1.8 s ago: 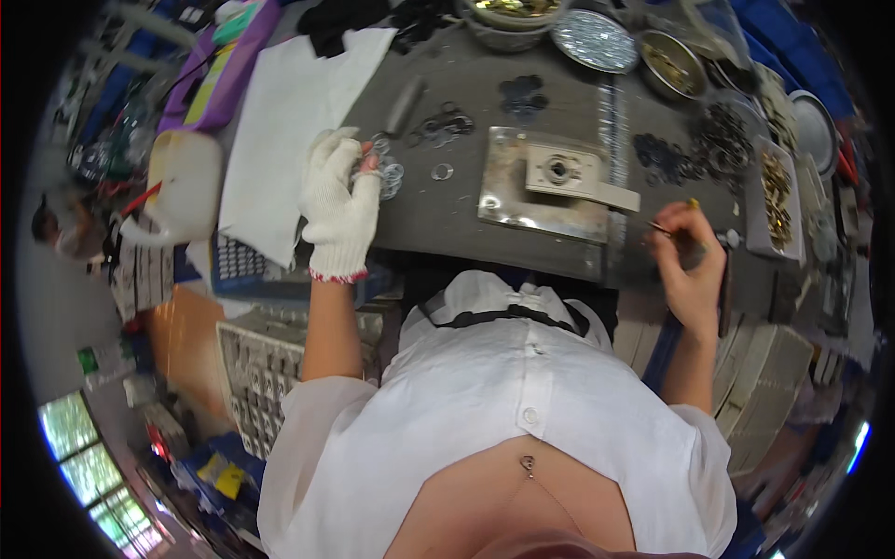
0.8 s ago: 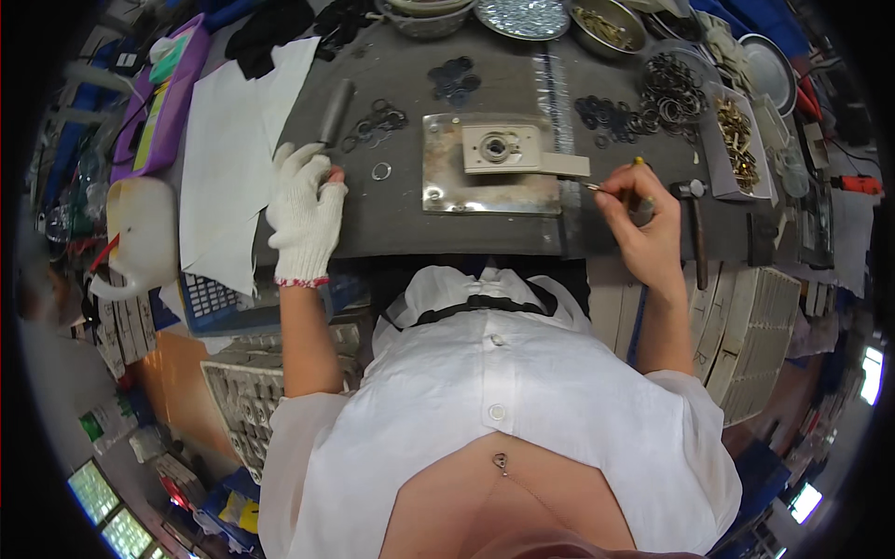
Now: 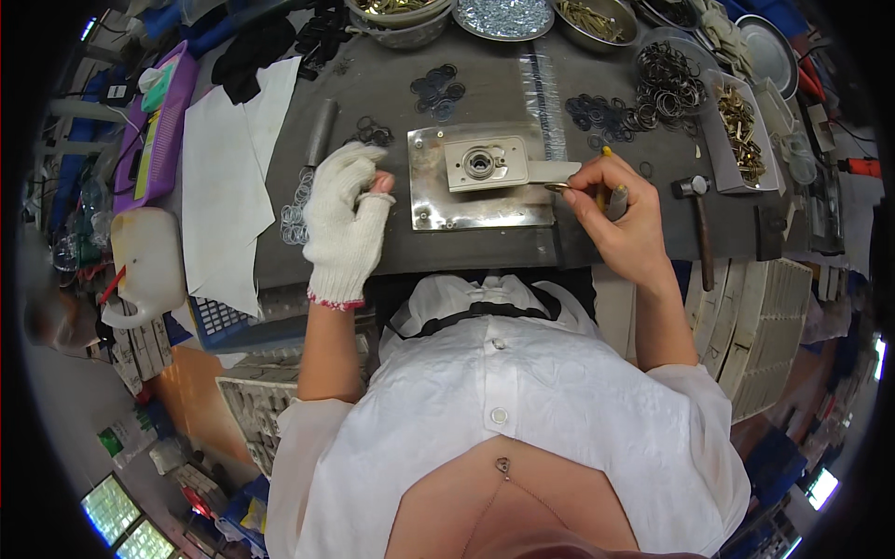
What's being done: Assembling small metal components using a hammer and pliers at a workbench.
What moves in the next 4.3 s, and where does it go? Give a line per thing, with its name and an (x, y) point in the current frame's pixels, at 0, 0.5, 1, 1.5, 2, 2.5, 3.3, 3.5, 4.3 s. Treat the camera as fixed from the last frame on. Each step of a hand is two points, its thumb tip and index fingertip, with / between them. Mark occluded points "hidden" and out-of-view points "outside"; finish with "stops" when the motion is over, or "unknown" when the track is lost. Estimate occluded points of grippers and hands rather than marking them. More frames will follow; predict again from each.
yellow-handled pliers: (610, 170) (561, 157) (520, 152) (523, 158) (525, 158) (526, 158) (526, 102) (550, 125) (581, 119)
brass disc with square hole: (557, 186) (508, 164) (492, 160) (487, 168) (483, 167) (489, 165) (492, 157) (493, 158) (485, 160)
left hand: (379, 182)/(377, 173) (364, 218)/(362, 207) (430, 175)/(424, 140) (474, 158)/(479, 143) (470, 153)/(483, 140) (473, 151)/(484, 139) (481, 155)/(493, 142) (484, 154)/(494, 142) (490, 158)/(492, 138)
right hand: (572, 196)/(577, 194) (530, 184)/(526, 171) (526, 177)/(509, 169) (526, 182)/(515, 173) (504, 204)/(506, 177) (503, 211)/(504, 175) (515, 49)/(495, 33) (535, 85)/(526, 32) (564, 147)/(573, 123)

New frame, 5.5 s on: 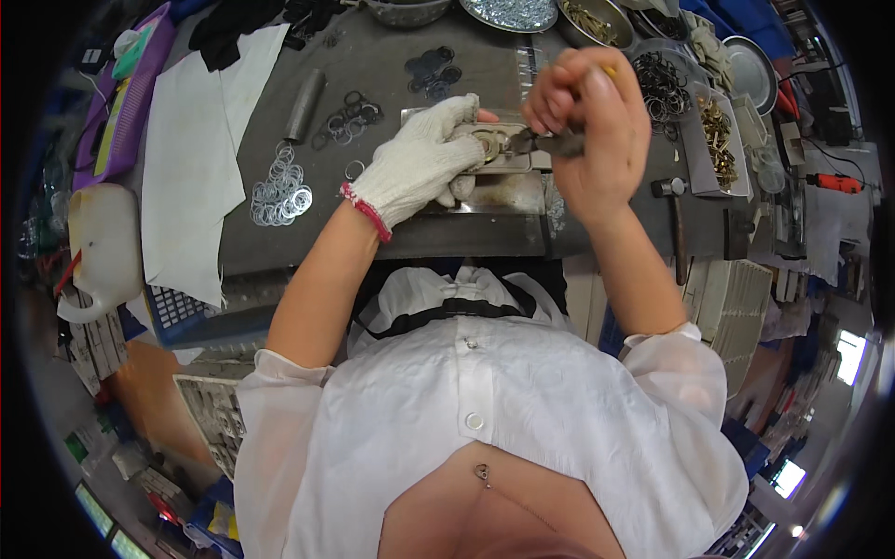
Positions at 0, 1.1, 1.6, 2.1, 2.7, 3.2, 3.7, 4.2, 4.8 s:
yellow-handled pliers: (555, 137) (576, 164) (576, 169) (575, 131) (613, 129) (681, 217) (682, 204) (619, 148) (739, 177)
ball-peen hammer: (675, 217) (675, 217) (675, 217) (675, 217) (675, 217) (669, 204) (668, 185) (613, 101) (751, 107)
steel cylindrical punch: (305, 105) (305, 105) (305, 105) (305, 105) (305, 105) (285, 91) (482, 106) (496, 112) (497, 111)
left hand: (486, 141)/(489, 126) (484, 140)/(488, 125) (482, 150)/(493, 127) (489, 138)/(494, 126) (448, 124)/(433, 99) (297, 92)/(286, 97) (472, 135)/(474, 83) (484, 146)/(489, 81) (479, 144)/(490, 100)
right hand: (584, 75)/(556, 77) (655, 168)/(638, 146) (637, 185)/(637, 168) (590, 86)/(577, 76) (621, 78)/(611, 43) (665, 220)/(678, 212) (665, 215)/(677, 194) (603, 147)/(623, 87) (651, 138)/(719, 87)

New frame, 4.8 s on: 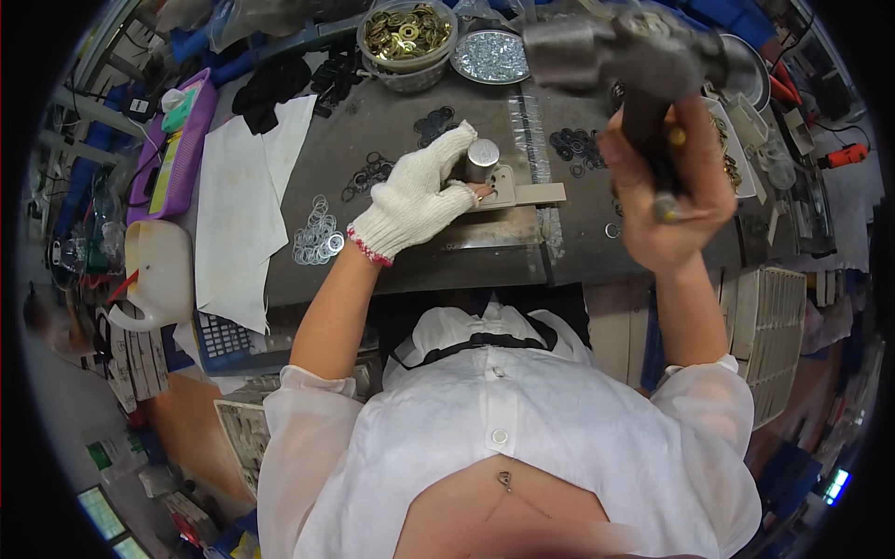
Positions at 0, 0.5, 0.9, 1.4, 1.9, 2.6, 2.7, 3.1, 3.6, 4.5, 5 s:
yellow-handled pliers: (673, 161) (569, 171) (637, 166) (570, 170) (717, 196) (693, 228) (692, 226) (681, 210) (686, 225) (679, 214) (672, 212)
ball-peen hammer: (643, 91) (537, 133) (612, 128) (527, 131) (707, 82) (680, 222) (677, 217) (667, 205) stops
steel cylindrical punch: (481, 161) (472, 160) (480, 158) (468, 160) (474, 158) (320, 155) (311, 165) (302, 182) stops
left hand: (476, 191)/(481, 153) (471, 193)/(470, 134) (481, 179)/(471, 130) (471, 192)/(468, 149) (484, 192)/(469, 141) (327, 159)/(307, 141) (315, 172)/(296, 159) (407, 200)/(397, 167) (377, 224)/(365, 215) (326, 284)/(320, 276) (351, 269)/(344, 257)
right hand: (591, 153)/(621, 87) (581, 172)/(544, 119) (613, 172)/(615, 113) (579, 166)/(547, 110) (636, 129)/(688, 53) (679, 237)/(681, 219) (680, 232)/(685, 212) (688, 194)/(688, 159) (718, 217)/(711, 187) (695, 202)/(696, 170) (684, 197)/(687, 166)

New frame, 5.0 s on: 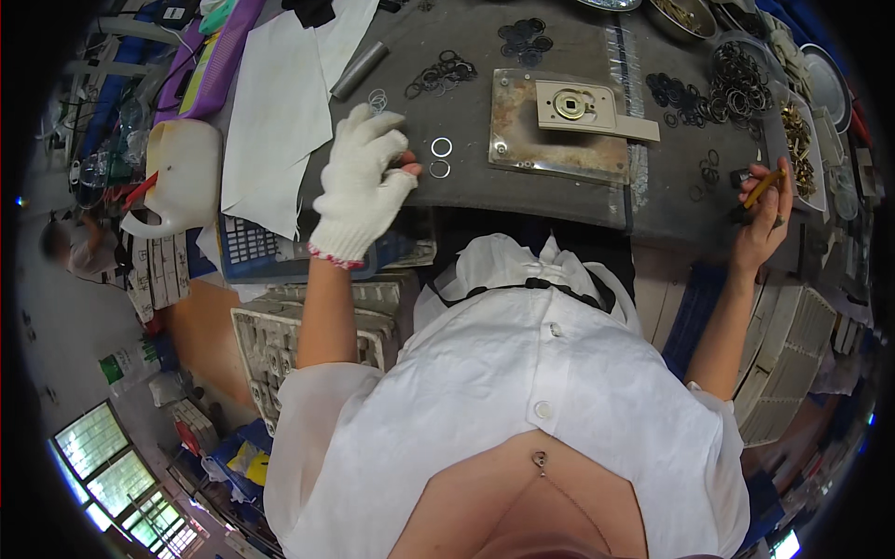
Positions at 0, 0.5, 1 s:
yellow-handled pliers: (755, 197) (767, 197) (640, 214)
thin silver washer: (439, 168) (446, 169) (582, 222)
left hand: (405, 173)/(400, 158) (436, 169)/(431, 156) (582, 217)/(577, 186)
right hand: (772, 187)/(778, 157) (751, 192)/(774, 162) (591, 243)/(596, 234)

